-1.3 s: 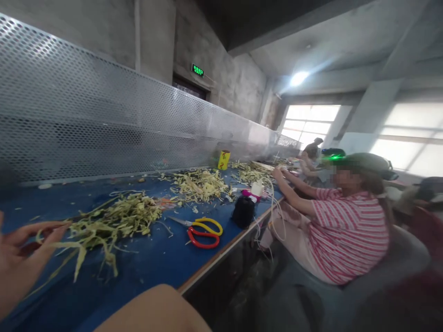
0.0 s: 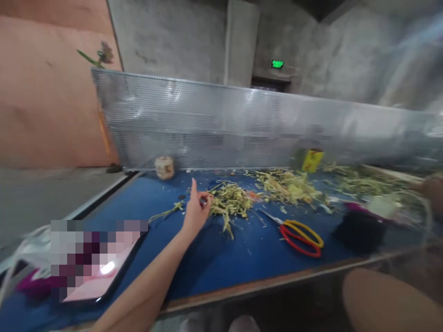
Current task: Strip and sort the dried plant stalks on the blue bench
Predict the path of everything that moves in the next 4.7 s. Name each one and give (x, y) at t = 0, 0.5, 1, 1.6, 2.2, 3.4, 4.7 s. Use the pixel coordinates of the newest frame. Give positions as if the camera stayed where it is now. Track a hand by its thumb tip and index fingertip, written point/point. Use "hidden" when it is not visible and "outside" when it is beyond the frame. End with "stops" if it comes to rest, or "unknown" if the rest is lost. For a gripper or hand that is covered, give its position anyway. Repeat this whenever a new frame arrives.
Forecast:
bunch of dried plant stalks: (212, 201) (210, 205) (212, 202) (209, 206) (213, 213) (209, 213) (233, 190)
left hand: (211, 201)/(194, 179) (210, 202)/(194, 180) (210, 200)/(201, 186) (212, 198)/(205, 189) (215, 197)/(202, 184) (202, 189)/(192, 180) (225, 217)/(211, 190)

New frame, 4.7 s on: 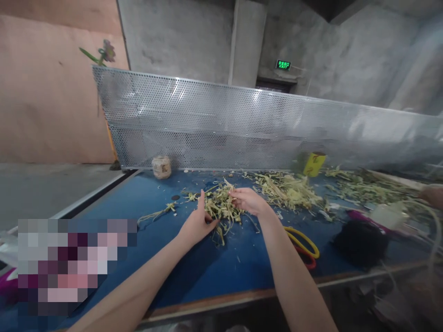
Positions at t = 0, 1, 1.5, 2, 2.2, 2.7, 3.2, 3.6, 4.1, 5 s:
bunch of dried plant stalks: (227, 192) (222, 208) (219, 208) (215, 206) (224, 200) (224, 202) (231, 201) (225, 216) (217, 212) (228, 197)
left hand: (217, 219)/(204, 191) (214, 213)/(215, 191) (210, 204)/(193, 186) (211, 205)/(193, 189) (205, 200)/(187, 186) (206, 205)/(188, 179) (206, 200)/(184, 181) (205, 201)/(187, 181) (214, 209)/(197, 181) (218, 213)/(203, 185)
right hand: (228, 193)/(230, 195) (223, 198)/(222, 199) (220, 201)/(218, 201) (217, 203)/(216, 202) (224, 196)/(224, 198) (224, 195)/(222, 197) (231, 189)/(229, 190) (224, 198)/(221, 200) (220, 200)/(218, 201) (227, 190)/(225, 191)

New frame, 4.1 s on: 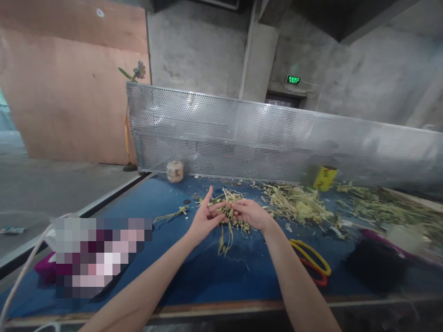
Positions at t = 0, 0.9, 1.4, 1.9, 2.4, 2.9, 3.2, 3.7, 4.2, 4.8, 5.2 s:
bunch of dried plant stalks: (228, 218) (239, 204) (255, 197) (238, 210) (232, 209) (232, 203) (241, 198) (267, 195) (264, 197) (243, 213) (228, 216)
left hand: (227, 214)/(210, 187) (230, 218)/(216, 191) (233, 224)/(231, 206) (212, 214)/(229, 200) (224, 209)/(226, 197) (225, 211)/(225, 196) (221, 205)/(219, 191) (214, 212)/(215, 193) unknown
right hand: (232, 206)/(229, 207) (239, 197)/(237, 198) (257, 187)/(256, 187) (237, 199)/(235, 201) (231, 202)/(230, 205) (233, 199)/(230, 199) (242, 192)/(239, 193) (271, 182)/(270, 184) (264, 187)/(261, 188) (243, 201)/(237, 204) (233, 203)/(228, 203)

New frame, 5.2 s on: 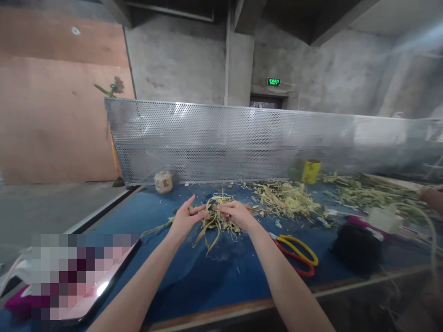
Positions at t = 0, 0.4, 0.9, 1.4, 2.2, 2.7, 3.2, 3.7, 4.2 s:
bunch of dried plant stalks: (216, 221) (213, 231) (218, 230) (218, 236) (218, 234) (224, 234) (226, 235) (225, 233) (221, 237)
left hand: (209, 212)/(194, 196) (214, 221)/(198, 200) (216, 222)/(204, 206) (210, 213)/(196, 194) (205, 209)/(195, 199) (209, 210)/(199, 196) (213, 219)/(203, 194) (214, 219)/(204, 192) (211, 214)/(208, 198)
right hand: (218, 207)/(215, 208) (213, 212)/(212, 214) (212, 214)/(212, 214) (207, 219)/(209, 223) (207, 218)/(209, 226) (209, 221)/(214, 226) (211, 215)/(216, 221) (211, 210)/(216, 219) (205, 219)/(211, 234)

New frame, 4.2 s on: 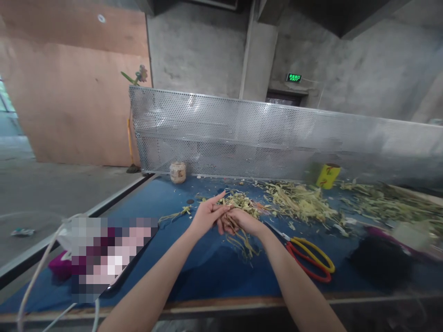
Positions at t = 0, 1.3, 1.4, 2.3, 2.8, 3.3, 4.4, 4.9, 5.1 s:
bunch of dried plant stalks: (237, 231) (216, 214) (212, 222) (212, 213) (213, 202) (214, 204) (213, 201) stops
left hand: (229, 207)/(224, 191) (206, 191)/(209, 188) (214, 195)/(215, 190) (217, 195)/(217, 187) (205, 188)/(205, 182) (198, 189)/(201, 186) (190, 189)/(192, 183) (191, 191)/(192, 189) (194, 190)/(192, 188)
right hand: (222, 211)/(227, 226) (222, 213)/(214, 225) (223, 208)/(213, 217) (213, 215)/(213, 221) (222, 208)/(221, 210) (223, 204)/(229, 218) (231, 209)/(235, 221) (236, 207)/(236, 213) (237, 206)/(236, 212)

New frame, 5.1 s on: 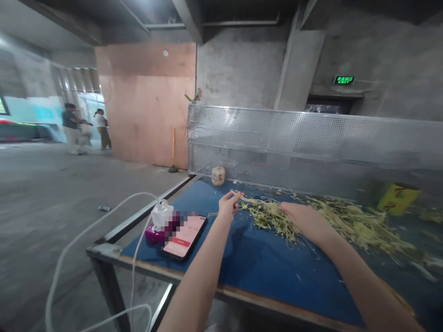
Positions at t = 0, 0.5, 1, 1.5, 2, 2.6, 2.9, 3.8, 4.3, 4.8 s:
bunch of dried plant stalks: (258, 203) (271, 206) (269, 210) (240, 216) (245, 226) (244, 226) (251, 229) (253, 225) stops
left hand: (242, 192)/(239, 190) (269, 208)/(267, 186) (271, 212)/(269, 189) (270, 210)/(273, 192) (266, 208)/(267, 189) (266, 206)/(263, 187) (271, 204)/(259, 184) (270, 204)/(247, 187) (267, 202)/(244, 187) (267, 206)/(249, 186)
right hand: (285, 212)/(283, 218) (276, 206)/(274, 211) (273, 208)/(276, 218) (288, 208)/(286, 215) (308, 236)/(303, 224) (310, 227)/(304, 221) (292, 207)/(294, 204) (276, 203)/(275, 199) (270, 205)/(275, 197) (268, 208)/(264, 201)

